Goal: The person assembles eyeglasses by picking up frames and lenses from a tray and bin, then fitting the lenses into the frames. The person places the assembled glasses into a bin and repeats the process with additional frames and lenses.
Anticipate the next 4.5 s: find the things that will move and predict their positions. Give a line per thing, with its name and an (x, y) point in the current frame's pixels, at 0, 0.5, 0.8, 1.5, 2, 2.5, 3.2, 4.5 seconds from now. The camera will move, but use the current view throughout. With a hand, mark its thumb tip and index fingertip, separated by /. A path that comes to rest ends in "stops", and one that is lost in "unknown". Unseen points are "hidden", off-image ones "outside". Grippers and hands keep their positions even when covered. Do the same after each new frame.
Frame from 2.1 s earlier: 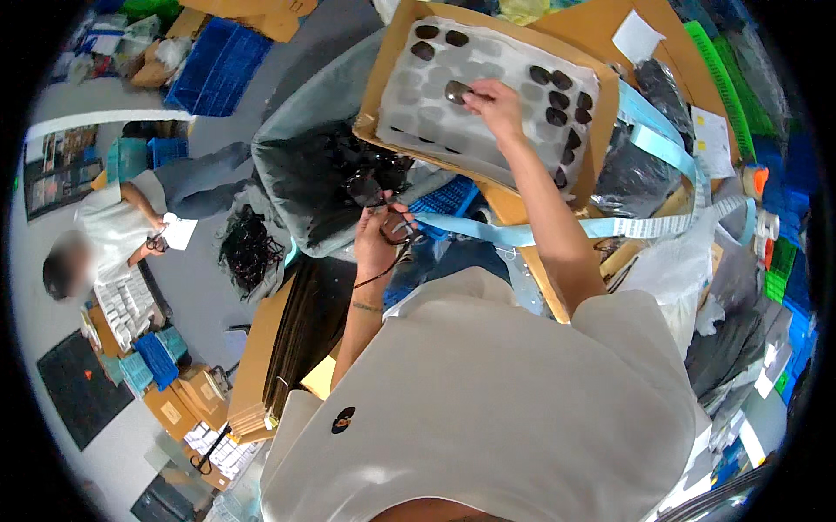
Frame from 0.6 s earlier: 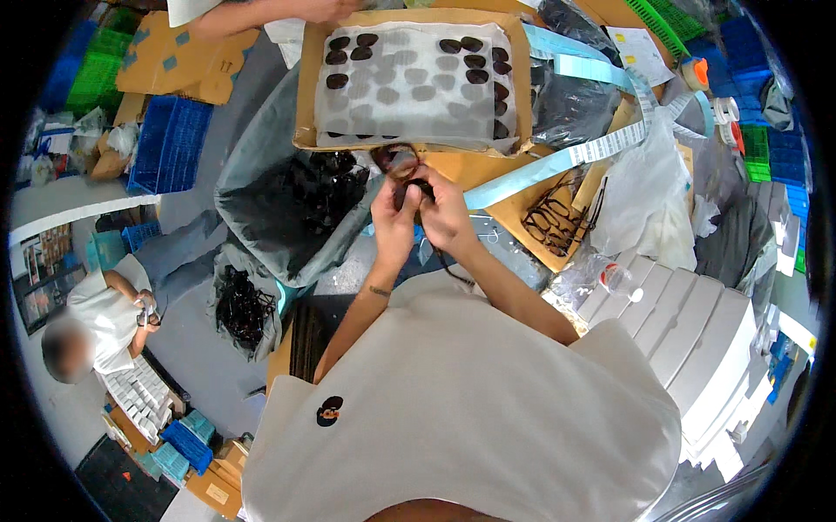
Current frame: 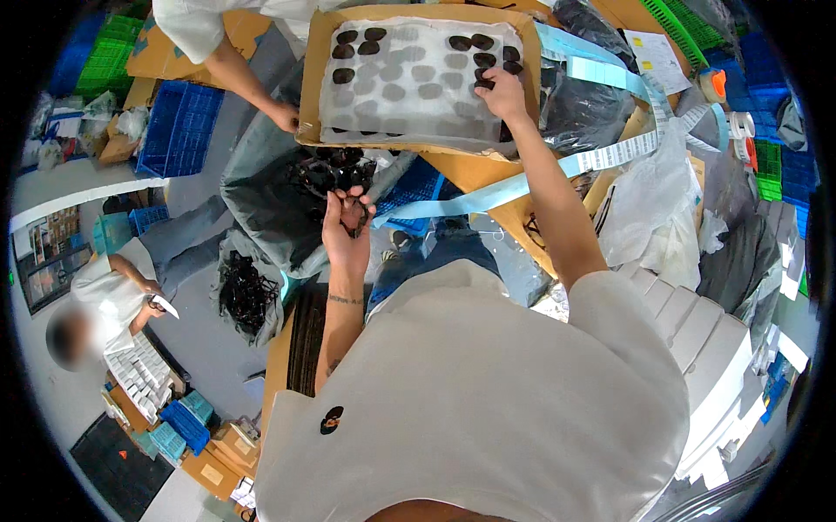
tortoiseshell glasses frame: (351, 211) (462, 231) (553, 226) hidden hidden hidden hidden hidden
tortoiseshell glasses frame: hidden hidden hidden hidden (313, 196) (308, 292) (392, 231) (335, 232)
dark tinted lens: hidden hidden hidden hidden hidden hidden (377, 223) (308, 211)
left hand: (326, 195)/(343, 200) (451, 252)/(444, 246) (481, 248)/(494, 224) (337, 198)/(328, 194) (297, 187)/(304, 194) (266, 311)/(277, 300) (388, 232)/(387, 207) (322, 222)/(333, 225)
right hand: (479, 88)/(488, 76) (437, 252)/(442, 200) (551, 240)/(555, 227) (459, 262)/(455, 251) (431, 266)/(431, 259) (328, 274)/(315, 267) (390, 241)/(379, 222) (424, 116)/(423, 113)

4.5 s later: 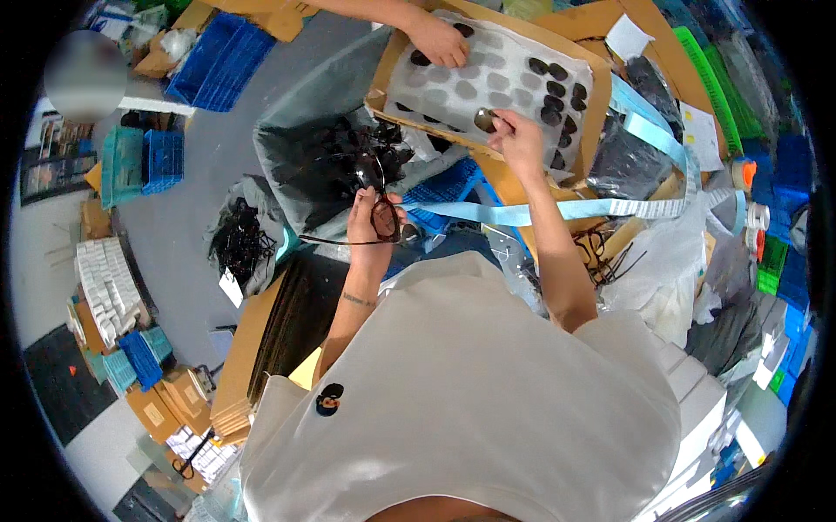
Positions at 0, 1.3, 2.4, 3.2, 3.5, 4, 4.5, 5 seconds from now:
tortoiseshell glasses frame: (378, 202) (459, 184) (392, 203) (508, 269) (644, 259) (581, 248) hidden hidden
dark tinted lens: (486, 120) (414, 81) stops
dark tinted lens: (370, 171) (471, 193) (537, 125) stops
left hand: (369, 189)/(378, 195) (461, 196)/(464, 172) (401, 195)/(410, 188) (515, 255)/(538, 252) (615, 256)/(648, 203) outside outside (345, 179)/(338, 174)
right hand: (493, 121)/(491, 118) (463, 196)/(457, 178) (546, 131)/(549, 120) (495, 296)/(513, 281) (628, 264)/(635, 261) (587, 238)/(589, 250) (539, 201)/(550, 186) (415, 297)/(415, 286)

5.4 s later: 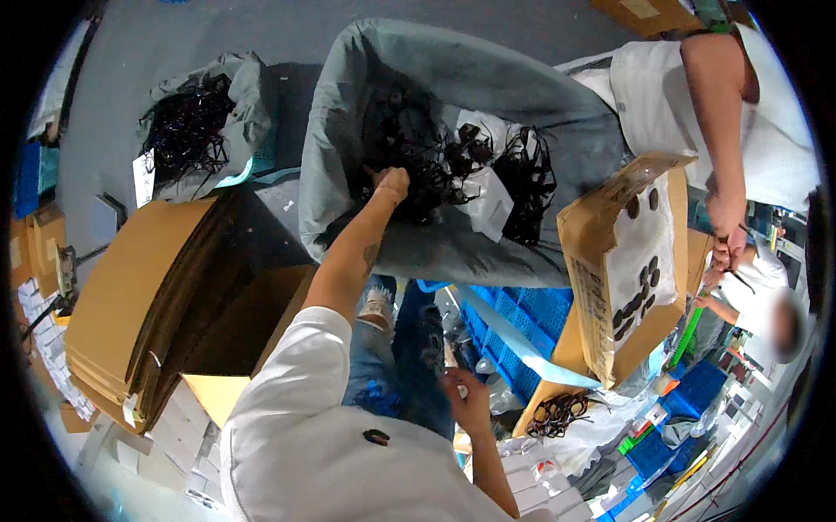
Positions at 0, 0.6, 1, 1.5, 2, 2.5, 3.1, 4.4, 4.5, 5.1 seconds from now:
tortoiseshell glasses frame: hidden hidden (404, 168) (410, 154) (502, 498) (592, 429) (579, 365) (585, 393) (590, 375) (565, 340)
dark tinted lens: hidden hidden hidden hidden (481, 496) (577, 431) (612, 340) (603, 335) stops
dark tinted lens: hidden hidden hidden hidden (538, 495) (618, 426) (597, 357) (580, 413) (590, 396) (600, 276)
left hand: (403, 181)/(398, 179) (388, 179)/(388, 151) (400, 165)/(394, 154) (407, 159)/(389, 162) (579, 479)/(583, 498) (601, 441)/(603, 427) (590, 351)/(591, 355) (583, 399)/(593, 390) (590, 386)/(593, 379) (574, 327)/(575, 322)
right hand: (446, 380)/(447, 371) (466, 372)/(467, 363) (438, 378)/(439, 369) (471, 356)/(472, 343) (493, 479)/(488, 455) (574, 431)/(590, 414) (611, 341)/(618, 329) (576, 391)/(588, 379) (571, 383)/(586, 366) (597, 274)/(599, 263)

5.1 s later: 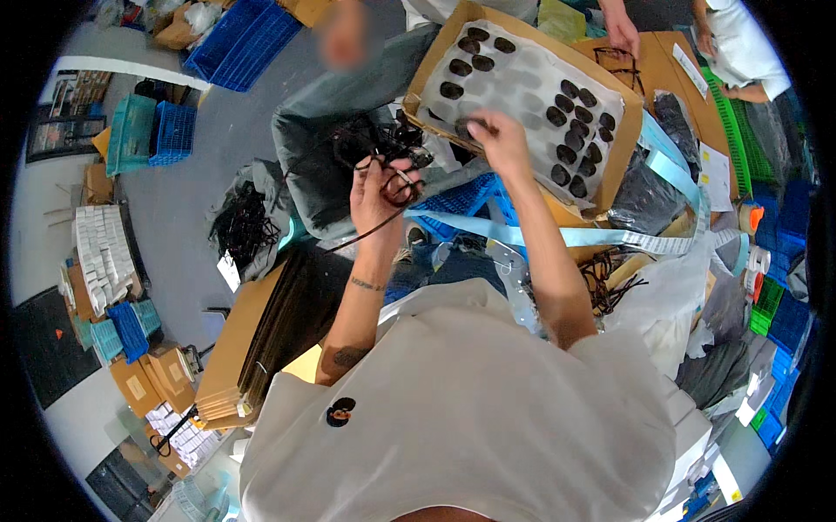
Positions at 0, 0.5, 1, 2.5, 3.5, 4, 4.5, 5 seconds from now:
tortoiseshell glasses frame: (385, 176) (377, 214) (473, 168) hidden hidden hidden hidden hidden
tortoiseshell glasses frame: hidden hidden hidden hidden (327, 170) (380, 193) (414, 206) (406, 230)
dark tinted lens: (468, 128) (449, 106) stops
left hand: (372, 164)/(383, 162) (379, 208)/(386, 204) (480, 185)/(485, 171) (412, 173)/(406, 169) (323, 165)/(325, 176) (370, 212)/(380, 208) (377, 185)/(434, 186) (379, 179)/(395, 182)
right hand: (470, 129)/(473, 121) (469, 102)/(474, 91) (542, 280)/(557, 275) (468, 292)/(467, 285) (413, 211)/(416, 203) (409, 187)/(427, 161) (448, 204)/(463, 181) (412, 282)/(408, 231)

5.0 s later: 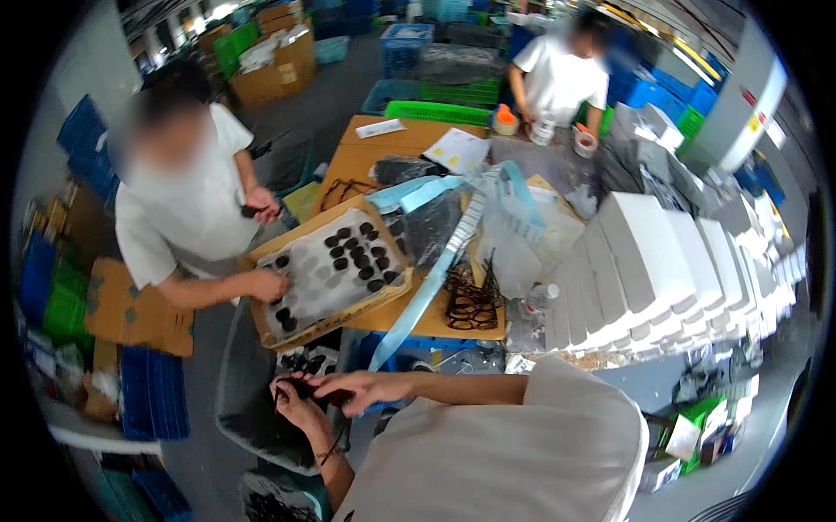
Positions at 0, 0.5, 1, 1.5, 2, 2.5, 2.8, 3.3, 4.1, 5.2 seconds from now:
tortoiseshell glasses frame: (317, 393) (335, 373) (344, 357) (310, 342) (321, 427) (325, 425) (334, 402) (347, 338) (300, 381) (479, 279)
dark tinted lens: (338, 397) (353, 377) (356, 347) (359, 315) (333, 297) (302, 295) stops
dark tinted lens: (299, 388) (317, 363) (329, 348) (312, 397) (300, 436) (307, 424) (330, 390) (361, 343) (350, 270) (347, 282)
left hand: (281, 382)/(291, 377) (338, 368)/(340, 353) (343, 354)/(339, 339) (297, 337)/(308, 326) (316, 420)/(324, 415) (318, 422)/(327, 416) (335, 402)/(334, 407) (346, 344)/(354, 336) (281, 377)/(291, 374) (369, 372)/(358, 355)
right hand: (348, 413)/(317, 391) (346, 378)/(335, 370) (348, 361)/(339, 350) (365, 313)/(358, 302) (337, 295)/(335, 290) (303, 289)/(301, 282) (308, 346)/(296, 336) (356, 349)/(347, 348) (353, 279)/(344, 263) (477, 283)/(487, 275)

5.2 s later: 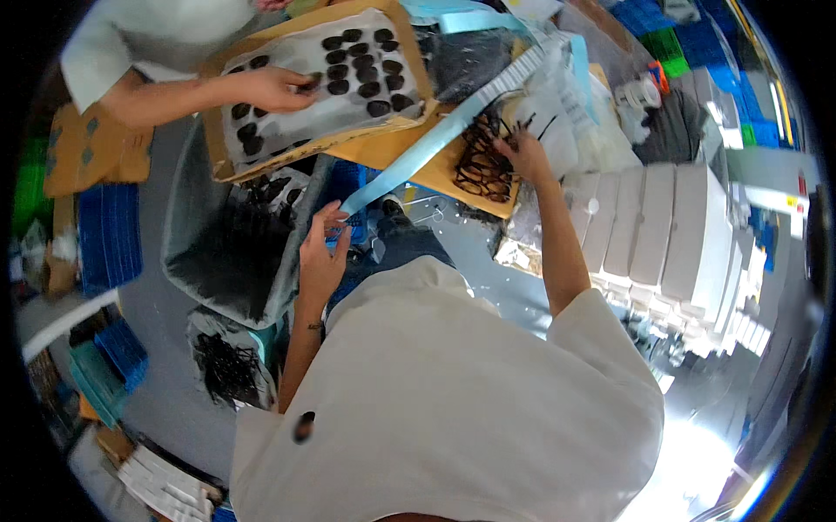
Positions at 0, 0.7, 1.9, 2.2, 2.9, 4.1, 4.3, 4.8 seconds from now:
tortoiseshell glasses frame: hidden (289, 215) (209, 269) (249, 260) (321, 191) (347, 175) (348, 171) (352, 177)
dark tinted lens: hidden hidden hidden hidden (343, 198) (397, 144) (408, 146) (398, 114)
left hand: (346, 228)/(337, 204) (292, 230)/(281, 221) (213, 312)/(227, 311) (181, 336)/(189, 280) (319, 198)/(316, 181) (356, 164)/(354, 168) (361, 161)/(357, 166) (361, 171)/(364, 174)
right hand: (500, 145)/(512, 140) (419, 259)/(413, 252) (237, 248)/(220, 204) (271, 257)/(260, 250) (332, 212)/(322, 198) (398, 148)/(405, 142) (411, 149)/(407, 143) (409, 119)/(407, 101)

